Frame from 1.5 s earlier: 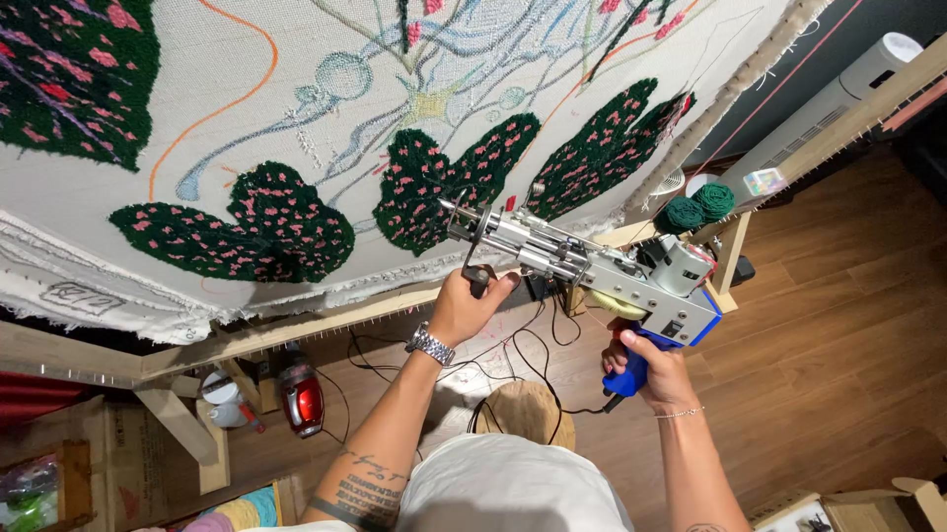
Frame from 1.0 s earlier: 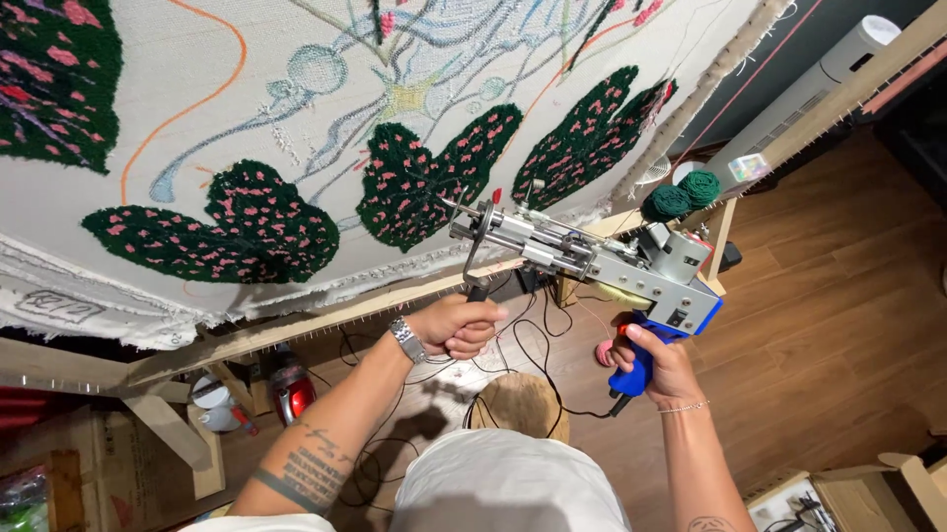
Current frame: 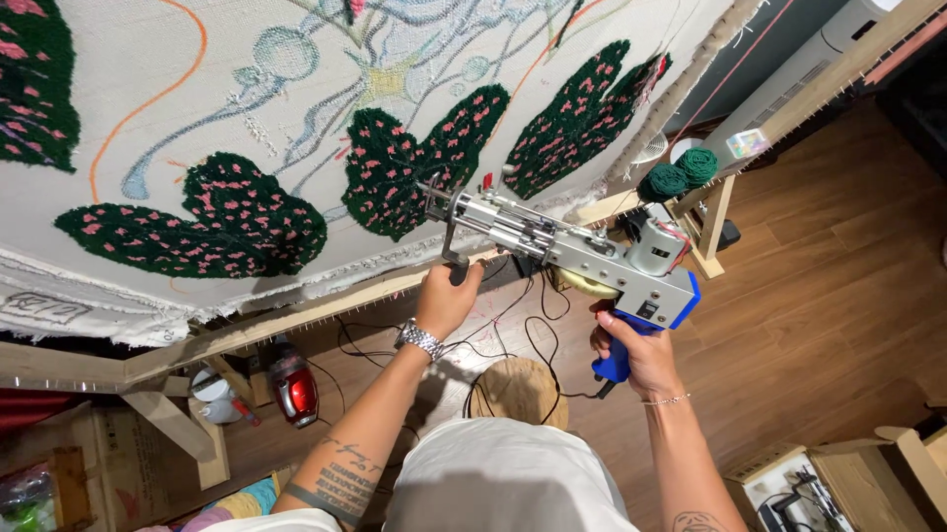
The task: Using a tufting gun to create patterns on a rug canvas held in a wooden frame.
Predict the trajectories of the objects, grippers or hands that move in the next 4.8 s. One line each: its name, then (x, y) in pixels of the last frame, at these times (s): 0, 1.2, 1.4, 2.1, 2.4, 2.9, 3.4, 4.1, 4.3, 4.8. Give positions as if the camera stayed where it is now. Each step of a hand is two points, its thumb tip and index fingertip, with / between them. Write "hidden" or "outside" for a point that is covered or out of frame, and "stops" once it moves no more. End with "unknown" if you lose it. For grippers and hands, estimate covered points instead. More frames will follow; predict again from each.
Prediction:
silver and blue tufting gun: (599, 263) (352, 296) (176, 376) outside outside outside outside outside outside outside
black power adapter cable: hidden (460, 349) (460, 349) (460, 349) (460, 349) (460, 349) (460, 349) (429, 359) (424, 355) (423, 371)
left hand: (480, 265)/(473, 276) (326, 338)/(338, 338) (216, 398)/(234, 404) outside outside outside (250, 502)/(267, 525) (360, 466)/(370, 482) (356, 478)/(366, 496) (359, 470)/(364, 490)
right hand: (603, 316)/(601, 311) (619, 386)/(613, 378) (671, 388)/(667, 382) (742, 388)/(739, 385) (624, 357)/(620, 356) (463, 421)/(455, 402) (478, 473)/(475, 483) (386, 354)/(384, 346) (381, 349)/(377, 346) (379, 345)/(385, 341)

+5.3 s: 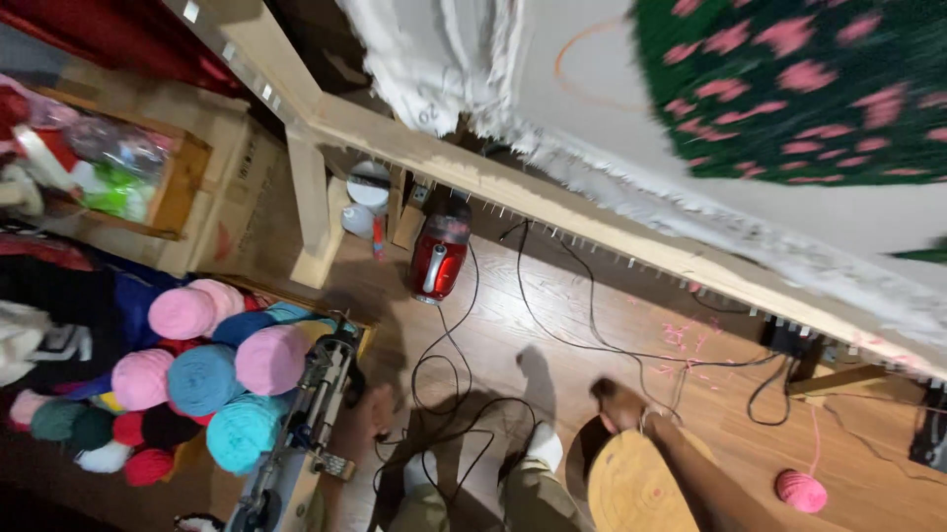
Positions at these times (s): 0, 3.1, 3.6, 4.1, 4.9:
silver and blue tufting gun: (300, 451) outside outside outside outside
left hand: (383, 386)/(378, 405) outside outside outside outside

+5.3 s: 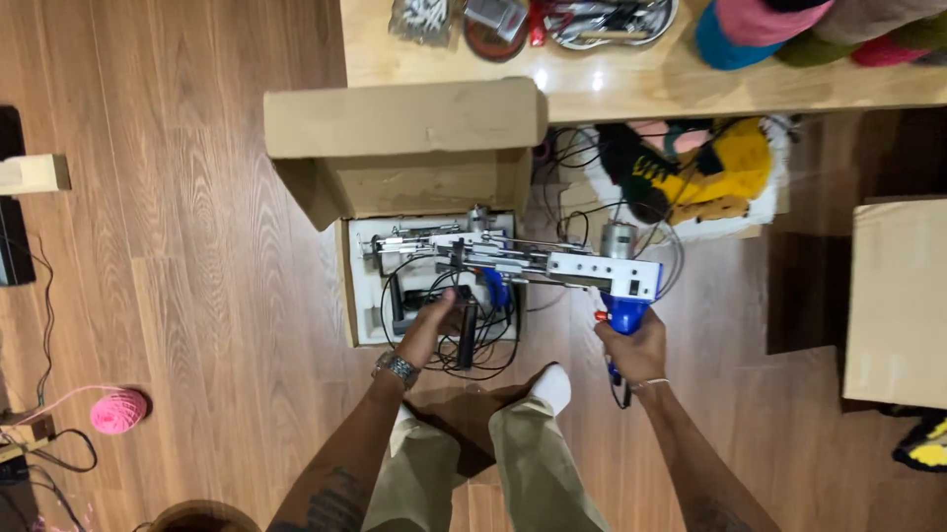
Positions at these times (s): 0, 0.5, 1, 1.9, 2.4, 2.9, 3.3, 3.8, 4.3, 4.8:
silver and blue tufting gun: (562, 267) (634, 285) (649, 303) (582, 350) (478, 268) (490, 250) (474, 258) (474, 258) hidden hidden
silver and blue tufting gun: (448, 239) (448, 239) (453, 237) (319, 414) (253, 463) (232, 477) outside hidden hidden hidden
left hand: (448, 292)/(470, 309) (495, 298)/(477, 303) (510, 267)/(502, 267) (410, 433)/(403, 434) (367, 461)/(357, 461) (362, 475)/(351, 475) (380, 491)/(362, 491) (357, 518)/(335, 515) outside outside
right hand: (598, 322)/(613, 312) (654, 334)/(668, 331) (674, 352)/(690, 346) (623, 393)/(633, 378) (509, 315)/(516, 311) (521, 289)/(541, 267) (456, 329)/(453, 323) outside outside unknown

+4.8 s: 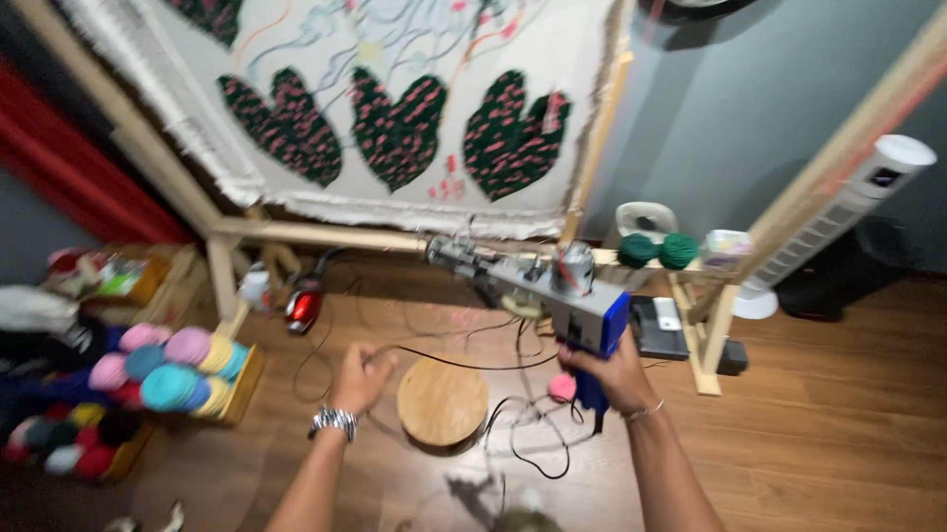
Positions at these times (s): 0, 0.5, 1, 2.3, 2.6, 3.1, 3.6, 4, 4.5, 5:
silver and blue tufting gun: (540, 288) (428, 224) (304, 206) (102, 369) (101, 362) (111, 351) (52, 365) (28, 410) outside outside
left hand: (395, 363)/(375, 357) (369, 333)/(342, 322) (302, 282)/(292, 267) (199, 261)/(214, 281) (222, 257)/(253, 262) (249, 257)/(266, 271) (185, 259)/(208, 270) (121, 284)/(141, 296) (29, 305)/(54, 319) (74, 256)/(111, 264)
right hand: (566, 356)/(580, 318) (478, 270)/(474, 238) (349, 253)/(339, 224) (297, 232)/(299, 238) (283, 215)/(282, 224) (268, 251)/(272, 254) (401, 249)/(395, 256) (490, 241)/(488, 245) (557, 273)/(557, 273) (352, 236)/(353, 237)

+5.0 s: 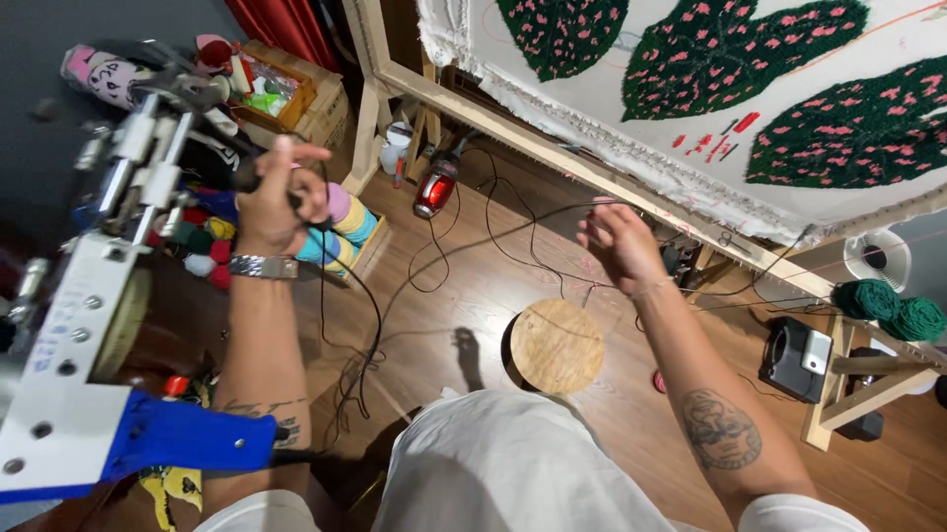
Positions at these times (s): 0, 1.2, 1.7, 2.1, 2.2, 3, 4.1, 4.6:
silver and blue tufting gun: (81, 318) (173, 304) (143, 306) (150, 321) (156, 319) (191, 337) (223, 359) (276, 276)
left hand: (280, 138)/(319, 158) (388, 164)/(412, 185) (332, 168)/(359, 184) (319, 190)/(344, 208) (326, 190)/(350, 207) (334, 212)/(362, 242) (370, 231)/(380, 261) (435, 165)/(458, 163)
right hand: (604, 208)/(600, 206) (477, 309)/(467, 290) (546, 263)/(537, 252) (826, 93)/(794, 88) (764, 111)/(731, 107) outside/(942, 136) (617, 144)/(587, 129) (468, 253)/(464, 231)

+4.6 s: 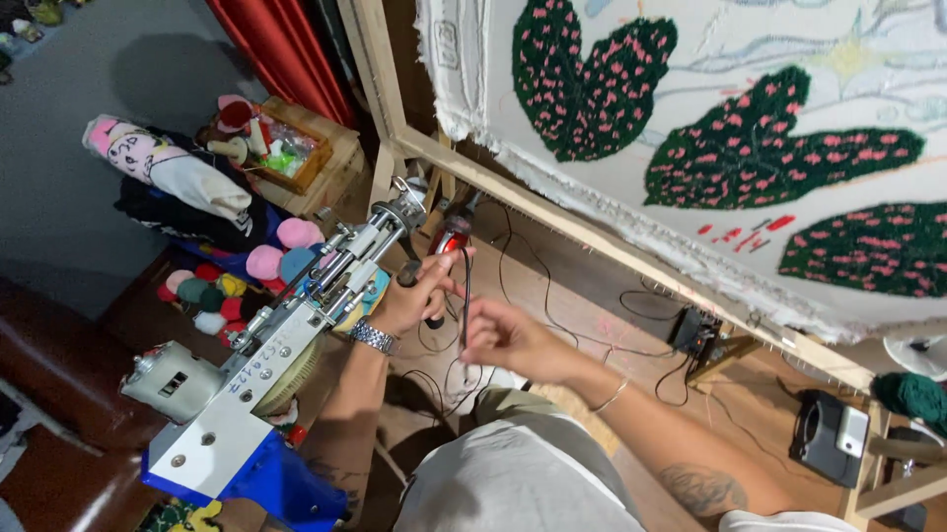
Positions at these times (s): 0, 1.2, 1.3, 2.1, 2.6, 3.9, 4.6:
silver and blue tufting gun: (274, 362) (218, 364) (235, 343) (320, 297) (360, 295) (399, 311) (400, 302)
black power adapter cable: (555, 325) (555, 325) (555, 325) (555, 325) (555, 325) (518, 293) (532, 295)
left hand: (443, 259)/(467, 253) (285, 258)/(292, 260) (285, 235)/(293, 240) (440, 245)/(451, 249) (445, 258)/(457, 267) (469, 285)/(473, 292) (475, 280)/(478, 288)
right hand: (467, 357)/(465, 335) (638, 270)/(639, 273) (672, 268)/(663, 274) (451, 224)/(451, 225) (500, 275)/(498, 278) (488, 267)/(483, 264) (491, 266)/(490, 268)

